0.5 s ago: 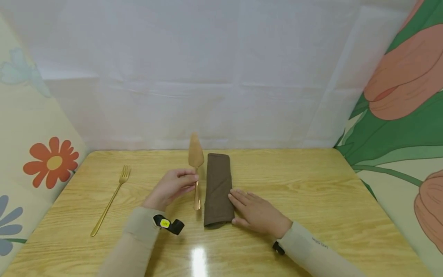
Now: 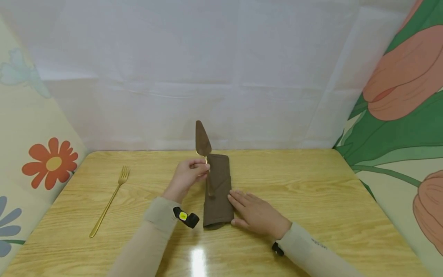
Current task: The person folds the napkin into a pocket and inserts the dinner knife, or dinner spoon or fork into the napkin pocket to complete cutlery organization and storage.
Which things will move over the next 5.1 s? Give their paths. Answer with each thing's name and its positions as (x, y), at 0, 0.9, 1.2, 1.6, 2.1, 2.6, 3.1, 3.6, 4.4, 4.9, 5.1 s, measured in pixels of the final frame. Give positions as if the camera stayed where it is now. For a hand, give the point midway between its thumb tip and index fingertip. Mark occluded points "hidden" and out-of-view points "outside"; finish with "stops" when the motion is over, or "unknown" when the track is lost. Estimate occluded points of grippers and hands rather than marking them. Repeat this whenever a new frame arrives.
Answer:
copper cake-server knife: (206, 155) (220, 148) (223, 151) (225, 158) (224, 164) (223, 167) (223, 167) (223, 167) (224, 171) stops
left hand: (194, 164) (209, 156) (211, 161) (212, 168) (213, 176) (209, 179) (207, 179) (202, 164) (205, 172) (204, 177) (203, 177)

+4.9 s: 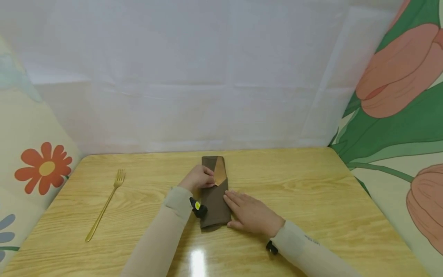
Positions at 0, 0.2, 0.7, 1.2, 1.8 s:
left hand: (201, 178) (200, 178) (193, 170) (151, 168) (111, 178)

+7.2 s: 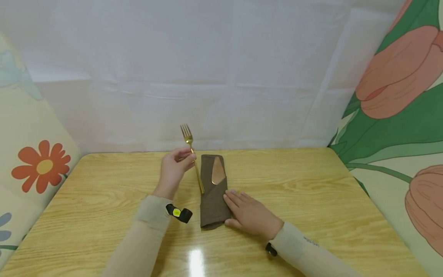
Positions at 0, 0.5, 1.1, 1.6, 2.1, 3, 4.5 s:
gold fork: (195, 158) (202, 163) (206, 169) (208, 174) (208, 177) (209, 178) hidden
left hand: (181, 152) (187, 154) (193, 161) (196, 170) (197, 176) (196, 182) unknown

